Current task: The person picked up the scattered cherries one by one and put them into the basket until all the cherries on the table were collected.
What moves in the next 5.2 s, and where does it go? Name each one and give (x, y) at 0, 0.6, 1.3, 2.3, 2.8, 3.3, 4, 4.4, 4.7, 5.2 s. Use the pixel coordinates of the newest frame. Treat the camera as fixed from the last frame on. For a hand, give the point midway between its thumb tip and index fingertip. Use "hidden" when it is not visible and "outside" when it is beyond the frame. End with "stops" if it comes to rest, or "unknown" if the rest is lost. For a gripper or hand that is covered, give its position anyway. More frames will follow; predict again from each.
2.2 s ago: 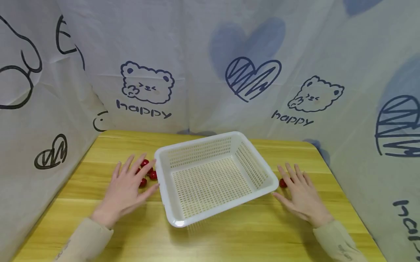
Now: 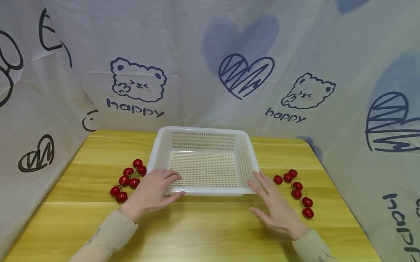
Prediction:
red cherry: (278, 179) (278, 179) (278, 179) (273, 183) (271, 185) (271, 186) (275, 160) (262, 153) (248, 155) (240, 161)
left hand: (183, 182) (179, 191) (181, 189) (180, 190) (180, 190) (180, 190) (183, 191) stops
right hand: (246, 190) (286, 183) (279, 183) (262, 180) (263, 182) (263, 186) (265, 160) (253, 153) (238, 155) (232, 162)

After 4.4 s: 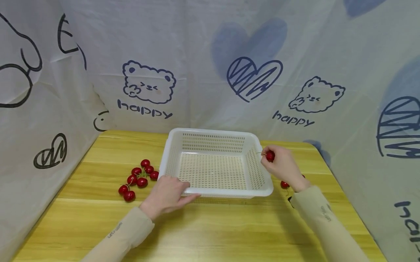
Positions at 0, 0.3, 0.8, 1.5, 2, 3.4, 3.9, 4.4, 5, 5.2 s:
red cherry: (270, 156) (255, 157) (247, 163) (244, 167) (229, 188) stops
right hand: (260, 156) (245, 158) (239, 164) (237, 167) (238, 166) (281, 174) (272, 183) (269, 185) stops

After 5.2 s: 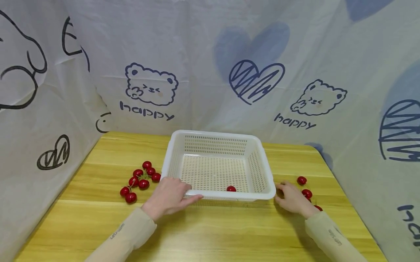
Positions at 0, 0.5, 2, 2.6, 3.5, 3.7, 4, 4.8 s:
red cherry: hidden (282, 189) (269, 157) (253, 159) (249, 172) (249, 173) (248, 171) (229, 163)
right hand: (268, 188) (271, 187) (257, 157) (245, 162) (242, 174) (242, 174) (241, 171) (247, 172)

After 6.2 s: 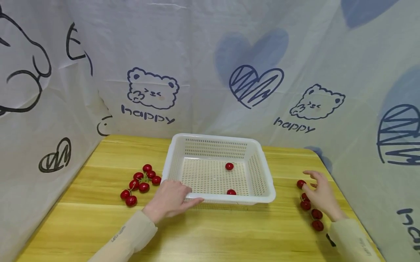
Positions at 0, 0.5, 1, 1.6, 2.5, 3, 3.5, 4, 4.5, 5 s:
red cherry: (305, 196) (305, 196) (306, 196) (301, 195) (293, 192) stops
red cherry: (305, 205) (305, 205) (305, 205) hidden hidden hidden hidden hidden (295, 187) (292, 180)
right hand: (296, 176) (298, 187) (297, 192) (290, 192) (284, 192) (286, 191) (286, 189) (284, 186) (281, 185) (277, 178)

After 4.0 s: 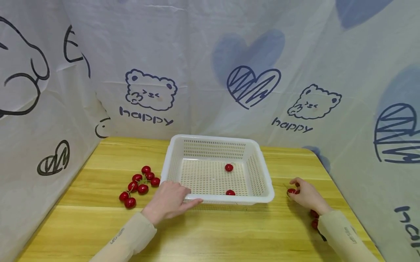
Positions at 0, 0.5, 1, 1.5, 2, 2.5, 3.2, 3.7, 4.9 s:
red cherry: hidden (293, 187) (290, 180) (287, 173) (275, 170) (262, 172) (254, 177) (252, 179) (247, 193)
right hand: (283, 186) (280, 185) (275, 178) (270, 169) (260, 166) (250, 169) (245, 174) (244, 177) (252, 174)

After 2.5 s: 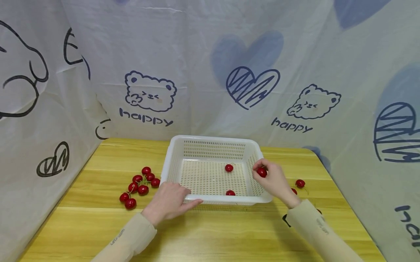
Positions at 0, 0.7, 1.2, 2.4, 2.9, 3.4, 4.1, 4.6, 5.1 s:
red cherry: (262, 172) (253, 177) (252, 179) (247, 193) stops
right hand: (250, 169) (244, 174) (243, 177) (252, 175) (268, 174) (284, 177) (302, 188) (303, 200) (302, 206)

